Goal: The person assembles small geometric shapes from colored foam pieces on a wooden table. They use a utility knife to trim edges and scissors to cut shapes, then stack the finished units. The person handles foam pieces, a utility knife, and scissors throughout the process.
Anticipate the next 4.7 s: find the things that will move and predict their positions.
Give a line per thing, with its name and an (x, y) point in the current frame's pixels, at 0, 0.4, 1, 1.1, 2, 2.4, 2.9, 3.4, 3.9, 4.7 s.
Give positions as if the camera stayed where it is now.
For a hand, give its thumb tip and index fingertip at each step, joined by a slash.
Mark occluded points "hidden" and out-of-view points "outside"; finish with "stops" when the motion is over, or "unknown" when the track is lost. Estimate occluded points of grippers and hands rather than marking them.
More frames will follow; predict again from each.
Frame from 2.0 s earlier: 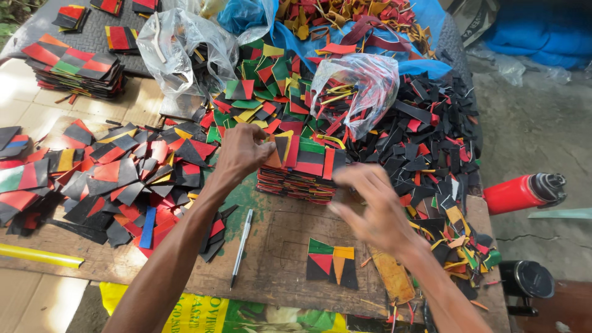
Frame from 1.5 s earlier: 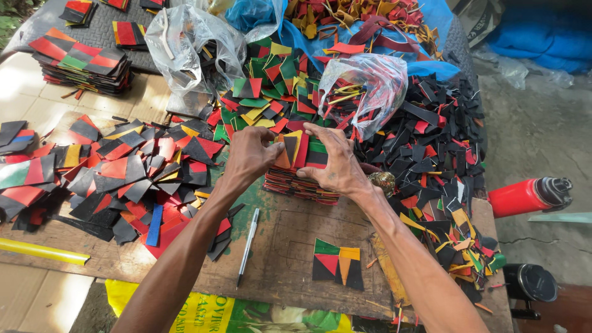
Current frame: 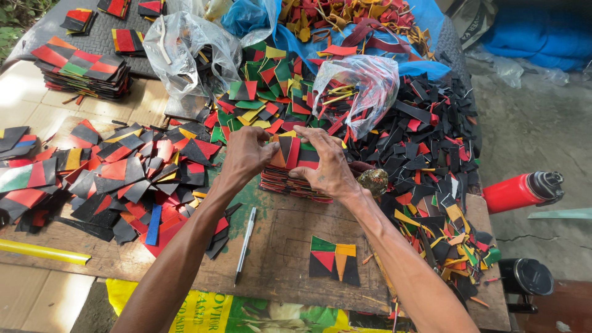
green, red and black patchwork piece: (322, 257) (322, 257) (334, 263) (328, 260) (324, 276) (334, 282) (343, 286) (346, 286) (335, 258) (315, 159)
black-handled scissors: hidden (444, 285) (444, 285) (449, 287) outside outside outside outside (403, 325) (454, 303)
left hand: (275, 146)/(266, 138) (263, 153)/(254, 149) (324, 266)/(318, 245) (322, 262)/(310, 244) (334, 278)/(321, 259) (341, 282)/(330, 264) (352, 288)/(342, 270) (356, 290)/(346, 272) (331, 259)/(326, 236) (315, 139)/(323, 137)
right hand: (288, 179)/(295, 128) (342, 198)/(353, 178) (441, 318)/(453, 299) (447, 316)/(460, 301) outside outside outside outside outside (434, 315)/(432, 315)

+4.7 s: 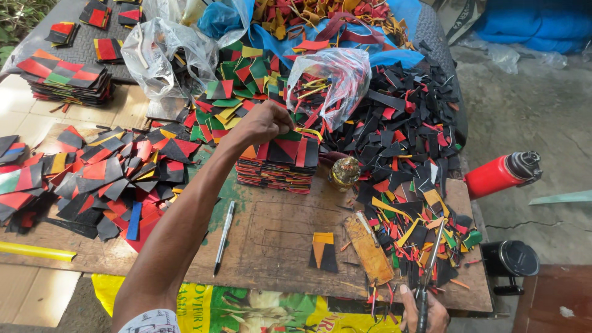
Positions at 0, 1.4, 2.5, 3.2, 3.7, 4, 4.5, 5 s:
green, red and black patchwork piece: (283, 148) (275, 157) stops
yellow, orange and black patchwork piece: (323, 252) (318, 256) (324, 268) (326, 272) (327, 272) (327, 272) (338, 274) (328, 268)
black-handled scissors: (426, 282) (384, 319) outside outside (346, 330) (346, 331) outside outside
left hand: (282, 129)/(290, 127) (314, 262)/(291, 234) (327, 278)/(318, 262) (332, 282)/(322, 267) (332, 282)/(323, 267) (335, 284)/(324, 266) (341, 285)/(339, 277) (330, 280)/(327, 263)
right hand: (404, 294)/(403, 294) (359, 332)/outside outside/(328, 326) outside/(333, 332) outside outside outside outside

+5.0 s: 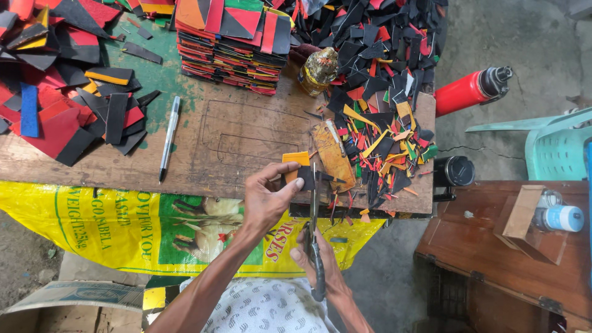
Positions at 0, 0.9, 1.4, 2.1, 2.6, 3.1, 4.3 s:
yellow, orange and black patchwork piece: (299, 171) (283, 162) (257, 15) (279, 28) (280, 29) (280, 27) (281, 33)
black-handled scissors: (314, 236) (350, 202) (372, 176) hidden hidden hidden hidden
left hand: (300, 183)/(297, 166) (287, 172)/(269, 145) outside (271, 10)/(264, 4) (244, 50)/outside (243, 50)/outside (220, 46)/(229, 16)
right hand: (292, 252)/(301, 241) (331, 217)/(346, 220) (370, 187)/(381, 173) (286, 61)/(298, 19) (281, 57)/(284, 18) (282, 58)/(283, 19) (271, 55)/(281, 14)

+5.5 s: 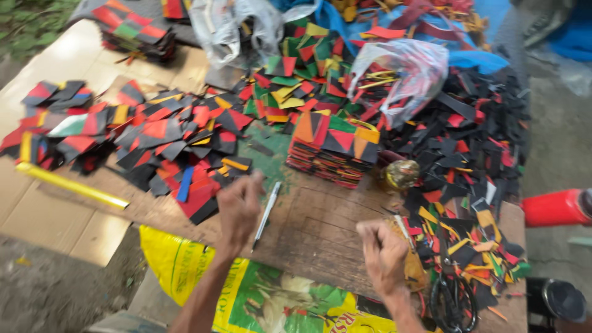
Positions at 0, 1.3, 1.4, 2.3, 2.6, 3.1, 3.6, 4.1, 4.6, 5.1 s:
blue foam strip: (185, 184) (193, 190) (192, 189) (255, 197) (257, 203) stops
red tapered foam piece: (195, 199) (203, 201) (203, 198) (331, 239) (331, 239) (329, 241) (332, 247) (335, 258) (341, 266) (340, 276)
orange-red foam strip: hidden hidden hidden (330, 227) (330, 227) (324, 231) (322, 240) (326, 249) (332, 255) (258, 193)
black foam strip: (204, 212) (207, 213) (208, 212) (336, 253) (336, 253) (339, 252) (347, 252) (354, 259) (358, 272) (358, 281)
left hand: (257, 175)/(259, 190) (190, 203)/(172, 191) (192, 204)/(174, 192) (253, 204)/(249, 198) (274, 229)/(275, 214) (318, 236)/(311, 237) (312, 245)/(312, 237) (319, 258)/(319, 258) (325, 266)/(325, 267) (238, 205)/(247, 196)
right hand: (361, 227)/(360, 233) (331, 259)/(341, 265) (331, 259)/(341, 265) (361, 272)/(366, 272) (361, 271)/(365, 268) (361, 275)/(364, 271) (348, 265)/(361, 246) (342, 260)/(354, 243) (339, 275)/(342, 264) (353, 273)/(346, 270)

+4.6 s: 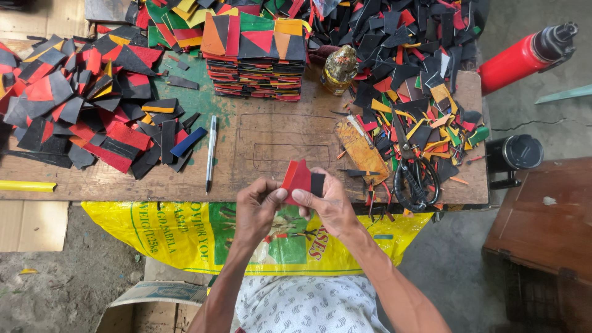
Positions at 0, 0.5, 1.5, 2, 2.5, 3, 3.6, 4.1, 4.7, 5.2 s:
red tapered foam piece: (300, 183) (301, 193) (312, 174) (323, 158) (321, 157) (279, 154) (266, 166) (259, 167) (260, 168) (265, 164)
orange-red foam strip: (290, 176) (190, 133) stops
black foam strip: (317, 184) (319, 193) (286, 191) (174, 147) stops
left hand: (284, 188)/(285, 189) (168, 152)/(174, 139) (286, 202)/(286, 212) (175, 165)/(148, 147) (306, 168)/(303, 129) (277, 154)/(269, 135) (255, 188)/(238, 167) (252, 190)/(238, 168) (253, 190)/(241, 170) (246, 180)/(240, 164)
right hand: (295, 193)/(299, 181) (311, 187)/(306, 185) (319, 183)/(319, 181) (344, 173)/(343, 161) (333, 186)/(333, 170) (332, 187)/(333, 174) (271, 186)/(272, 165) (283, 175)/(282, 161) (275, 187)/(273, 173) (284, 176)/(281, 169)

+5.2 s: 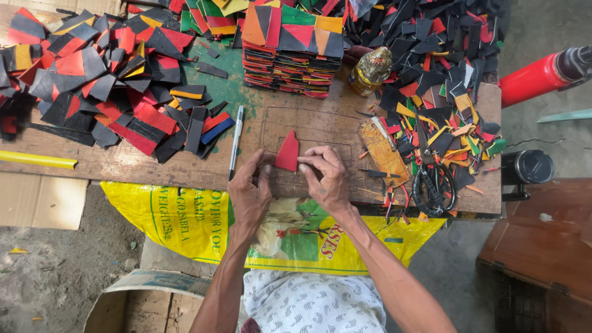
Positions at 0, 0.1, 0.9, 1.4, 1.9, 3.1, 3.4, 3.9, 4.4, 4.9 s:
black-handled scissors: (430, 171) (430, 171) (430, 171) (430, 171) (425, 166) (324, 232) (319, 223) stops
left hand: (268, 167)/(263, 150) (270, 168)/(265, 150) (280, 156)/(273, 140) (286, 158)/(282, 136) (289, 159)/(286, 140) (300, 166)/(294, 149) (300, 168)/(295, 152) stops
right hand: (304, 166)/(302, 159) (302, 167)/(300, 159) (303, 162)/(299, 154) (384, 171)/(386, 166) (426, 193)/(438, 175) (307, 243)/(317, 238) (301, 234)/(313, 232) (305, 231)/(316, 236) (311, 234)/(318, 236) (305, 237)/(318, 236)

